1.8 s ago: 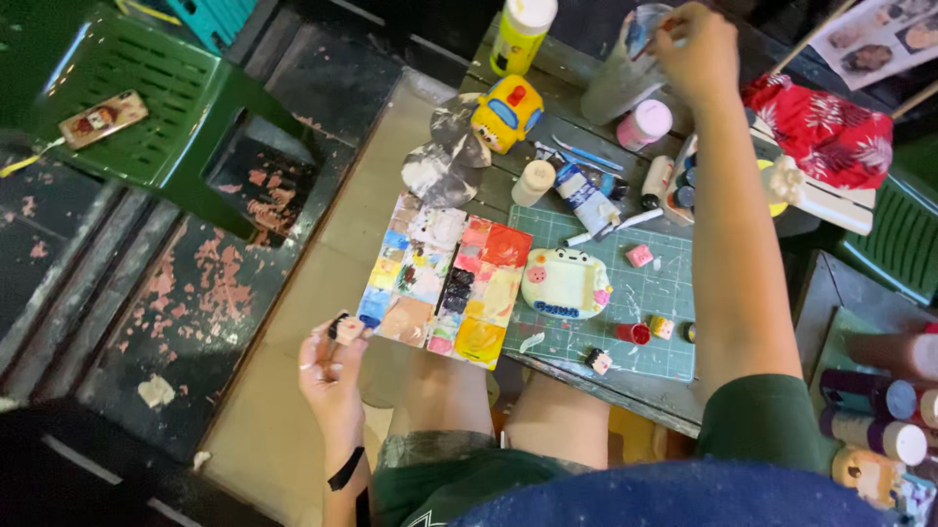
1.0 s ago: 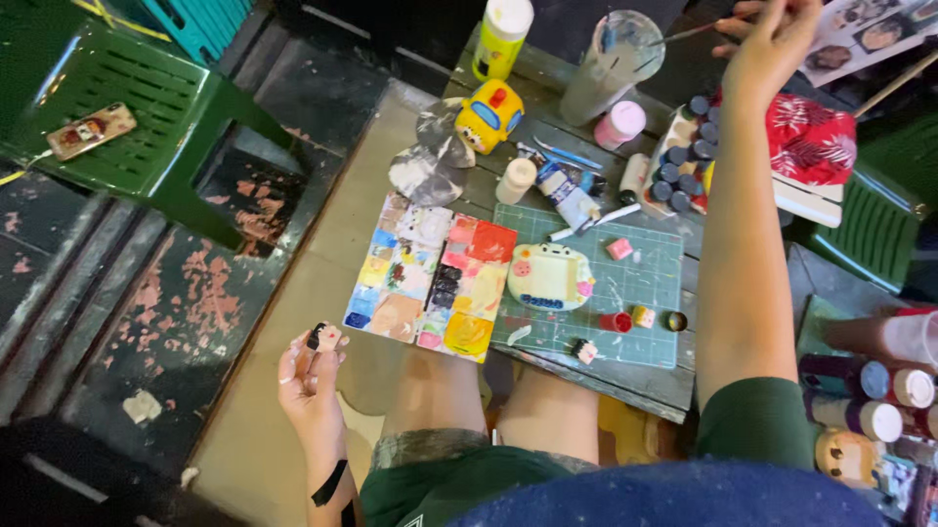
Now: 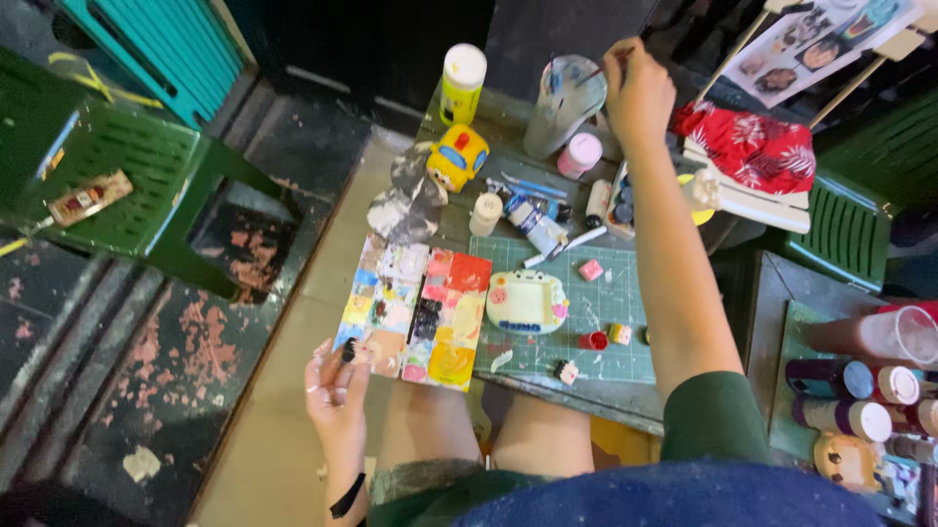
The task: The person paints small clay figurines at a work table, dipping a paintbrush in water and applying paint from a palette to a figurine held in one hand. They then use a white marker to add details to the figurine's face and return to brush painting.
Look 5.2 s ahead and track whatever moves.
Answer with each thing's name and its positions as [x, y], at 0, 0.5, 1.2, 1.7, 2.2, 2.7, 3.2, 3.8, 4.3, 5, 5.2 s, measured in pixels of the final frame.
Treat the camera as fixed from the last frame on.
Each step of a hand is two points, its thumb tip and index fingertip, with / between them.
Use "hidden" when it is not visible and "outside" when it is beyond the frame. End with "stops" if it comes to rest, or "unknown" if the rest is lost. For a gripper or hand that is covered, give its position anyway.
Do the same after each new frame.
small black-haired clay head figurine: [353, 353] [381, 318] [376, 316] [378, 316] [380, 314] [376, 315] [381, 313] [381, 314] [382, 314] [397, 308] [401, 305]
red-handled paintbrush: [598, 70] [595, 56] [584, 57] [584, 72] [571, 76] [570, 73] [589, 63] [598, 65] [589, 72] stops
left hand: [361, 366]/[331, 342] [388, 337]/[363, 309] [385, 331]/[360, 307] [387, 335]/[363, 310] [387, 332]/[363, 307] [385, 332]/[363, 309] [389, 331]/[366, 305] [390, 332]/[367, 307] [391, 331]/[368, 306] [402, 326]/[377, 299] [405, 324]/[383, 298]
right hand: [603, 52]/[612, 52] [577, 50]/[599, 55] [583, 43]/[596, 50] [578, 69]/[596, 64] [555, 72]/[569, 76] [582, 51]/[586, 60] [593, 52]/[594, 61] [604, 53]/[601, 60] [596, 61]/[596, 64] [592, 56]/[589, 65] [595, 52]/[589, 62]

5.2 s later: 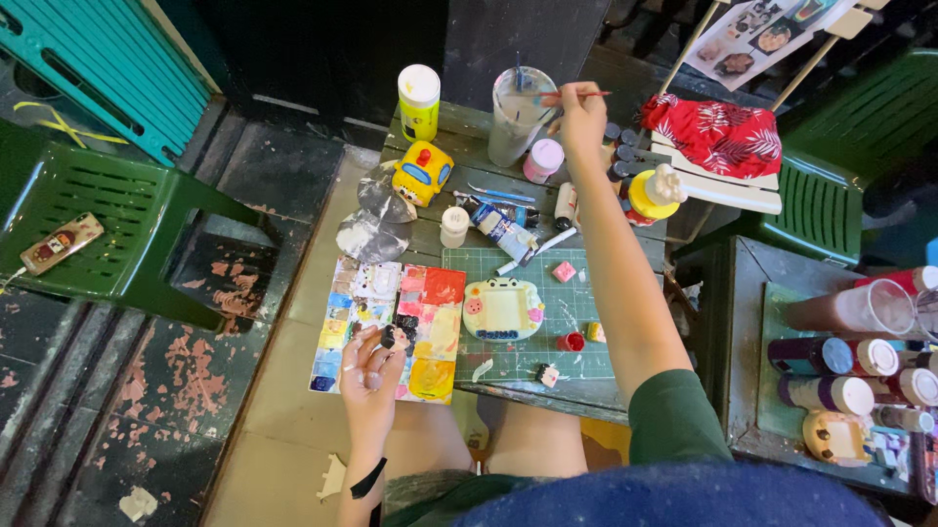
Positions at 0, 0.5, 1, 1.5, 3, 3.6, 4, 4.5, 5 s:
small black-haired clay head figurine: [393, 338] [390, 342] [387, 341] [372, 331] [406, 337] [411, 343] [410, 346] [412, 346] [394, 332]
red-handled paintbrush: [560, 94] [558, 98] [560, 101] [595, 121] [515, 467] [524, 394] [515, 450] [513, 402] [621, 89]
left hand: [398, 357]/[374, 332] [395, 360]/[370, 333] [392, 357]/[368, 333] [374, 345]/[358, 320] [408, 352]/[396, 325] [413, 360]/[398, 333] [407, 360]/[401, 335] [410, 360]/[397, 336] [395, 348]/[375, 326]
right hand: [567, 71]/[562, 80] [567, 69]/[564, 88] [571, 71]/[569, 85] [584, 116]/[586, 117] [503, 472]/[513, 471] [538, 387]/[537, 392] [504, 450]/[504, 459] [522, 398]/[521, 399] [627, 80]/[641, 79]

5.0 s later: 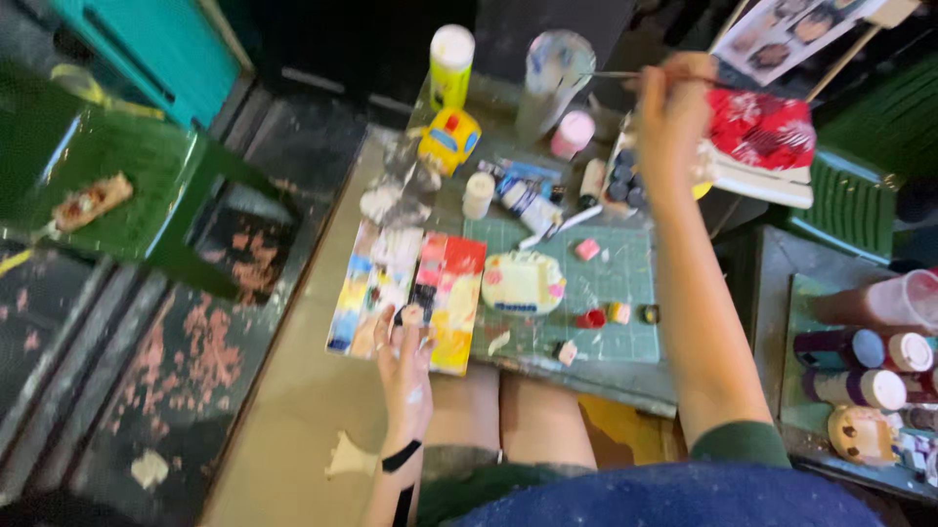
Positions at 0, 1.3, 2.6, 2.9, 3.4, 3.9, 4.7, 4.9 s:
small black-haired clay head figurine: [410, 315] [376, 313] [372, 312] [372, 311] [349, 317] [288, 378] [323, 371] [330, 370]
red-handled paintbrush: [648, 75] [553, 103] [599, 71] [602, 67] [624, 72] [496, 323] [448, 343] [459, 339]
left hand: [411, 330]/[392, 308] [378, 324]/[359, 303] [373, 322]/[355, 302] [374, 323]/[355, 302] [351, 327]/[332, 310] [285, 385]/[284, 374] [318, 386]/[324, 368] [327, 385]/[333, 366]
right hand: [654, 66]/[669, 65] [559, 108]/[568, 97] [585, 67]/[605, 71] [592, 60]/[611, 69] [643, 50]/[654, 64] [475, 315]/[485, 312] [430, 341]/[425, 336] [437, 331]/[434, 335]

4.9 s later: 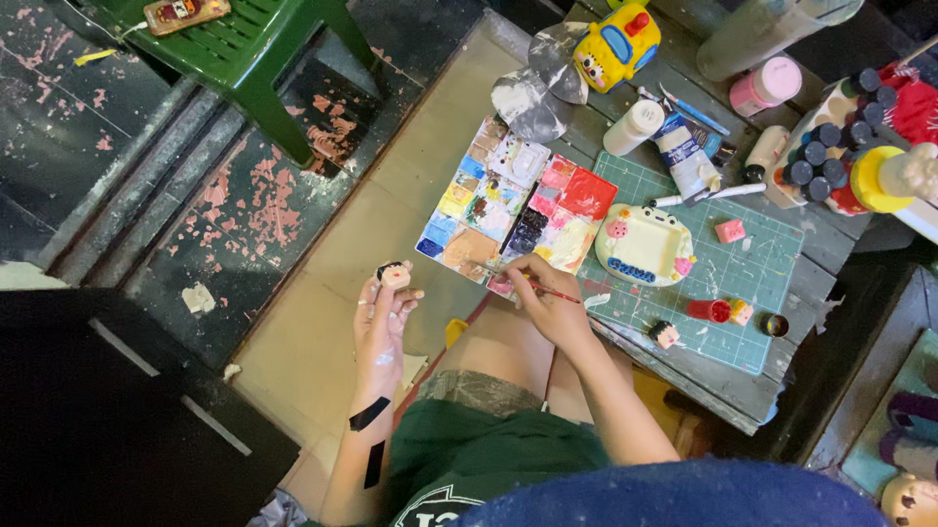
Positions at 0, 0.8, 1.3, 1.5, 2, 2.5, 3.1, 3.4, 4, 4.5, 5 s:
small black-haired clay head figurine: [393, 275] [449, 294] [571, 360] [574, 372] [577, 388] stops
red-handled paintbrush: [533, 287] [595, 308] [713, 429] [711, 421] [704, 433] [708, 436] [719, 475] [709, 487] [705, 496] [704, 495] [708, 487]
left hand: [387, 289]/[396, 272] [448, 308]/[437, 278] [575, 385]/[557, 343] [579, 395]/[562, 357] [581, 411]/[565, 375] [580, 415]/[563, 375] [570, 409]/[566, 365] [570, 411]/[565, 370] [569, 415]/[565, 373] stops
right hand: [513, 271]/[508, 274] [570, 296]/[579, 293] [652, 407]/[646, 405] [644, 403]/[639, 406] [633, 411]/[631, 413] [632, 407]/[632, 411] [650, 429]/[646, 423] [641, 437]/[637, 425] [634, 438]/[629, 429] stops

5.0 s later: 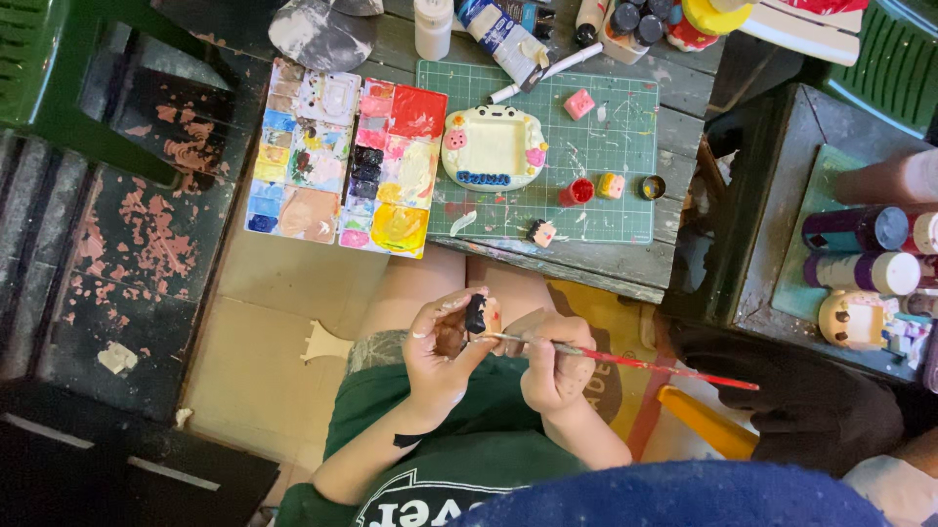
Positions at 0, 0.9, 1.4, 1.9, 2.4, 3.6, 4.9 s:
small black-haired clay head figurine: [482, 315] [484, 314] [485, 320] [488, 321] [489, 323] [482, 319] [491, 332]
red-handled paintbrush: [619, 360] [628, 357] [628, 356] [624, 356] [627, 357] [628, 348] [640, 353]
left hand: [490, 340]/[466, 303] [485, 336]/[470, 295] [487, 339]/[472, 299] [490, 342]/[477, 303] [491, 343]/[479, 305] [480, 341]/[473, 297] [486, 349]/[489, 312]
right hand: [540, 338]/[536, 335] [551, 340]/[543, 335] [563, 340]/[553, 331] [552, 337]/[544, 331] [556, 336]/[548, 331] [565, 328]/[560, 323] [565, 340]/[557, 333]

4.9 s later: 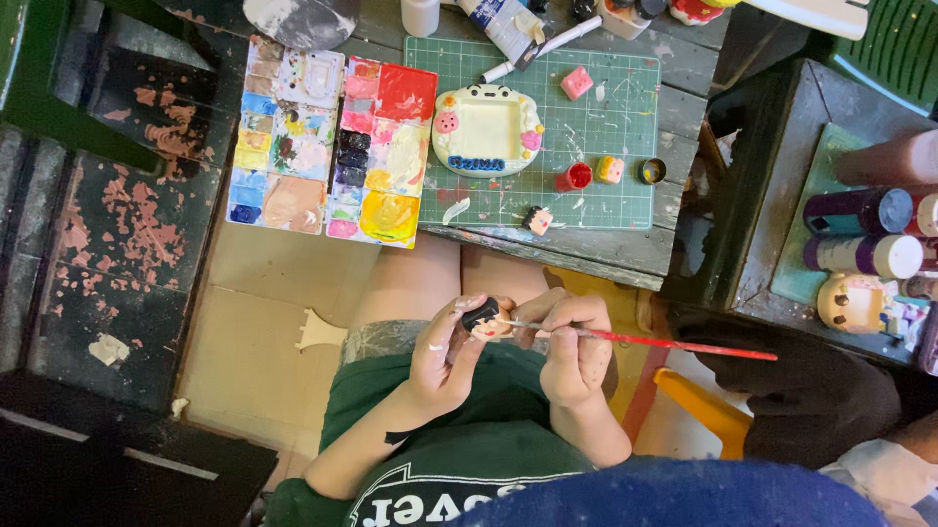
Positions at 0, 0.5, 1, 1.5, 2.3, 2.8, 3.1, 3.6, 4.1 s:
small black-haired clay head figurine: [487, 319] [486, 322] [479, 328] [479, 325] [481, 322] [477, 321] [477, 323] [469, 332] [469, 337]
red-handled paintbrush: [639, 340] [638, 336] [633, 331] [636, 376] [624, 373] [629, 366] [626, 365] [618, 384] [616, 386]
left hand: [481, 336]/[484, 299] [483, 337]/[486, 302] [474, 344]/[477, 307] [477, 344]/[472, 303] [485, 343]/[469, 300] [483, 343]/[464, 302] [483, 343]/[461, 305] [488, 347]/[441, 321] [488, 350]/[441, 333]
right hand: [562, 327]/[554, 320] [565, 325]/[556, 317] [569, 323]/[557, 318] [572, 349]/[563, 337] [537, 349]/[534, 343] [547, 343]/[541, 338] [547, 345]/[539, 342] [543, 360]/[536, 353] [535, 363]/[537, 351]

